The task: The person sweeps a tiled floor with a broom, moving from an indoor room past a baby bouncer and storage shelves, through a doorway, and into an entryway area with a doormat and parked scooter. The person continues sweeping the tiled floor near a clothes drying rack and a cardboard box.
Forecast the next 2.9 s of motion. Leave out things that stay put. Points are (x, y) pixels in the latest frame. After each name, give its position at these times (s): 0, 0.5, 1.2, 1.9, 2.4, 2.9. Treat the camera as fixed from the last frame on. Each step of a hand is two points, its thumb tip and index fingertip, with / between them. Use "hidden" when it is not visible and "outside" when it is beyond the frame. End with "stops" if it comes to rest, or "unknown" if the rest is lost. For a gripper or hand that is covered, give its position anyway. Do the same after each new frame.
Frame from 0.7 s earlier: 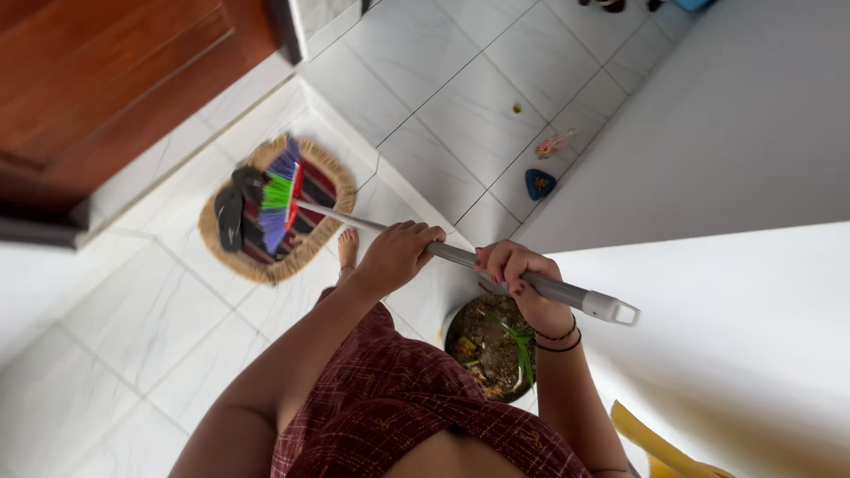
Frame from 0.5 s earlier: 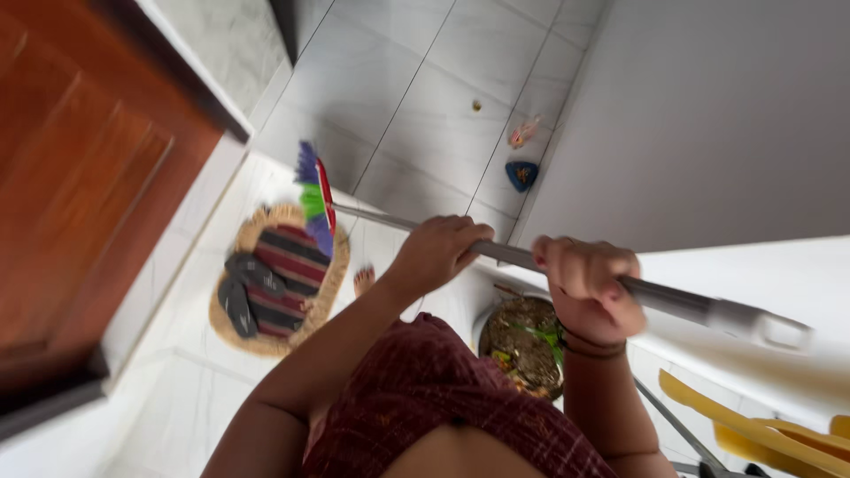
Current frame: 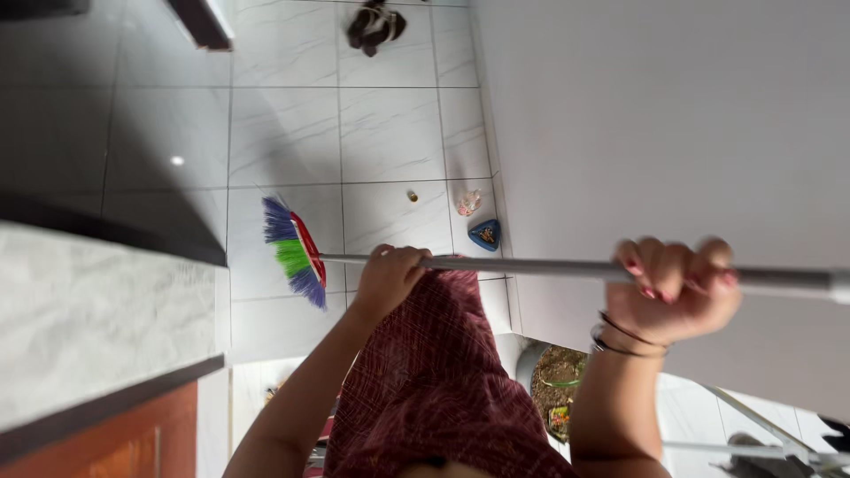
broom with purple and green bristles: (432, 262) outside outside outside outside outside
left hand: (427, 266)/(428, 258) (420, 82)/(419, 45) outside outside outside outside
right hand: (732, 269)/(690, 292) outside outside outside outside outside

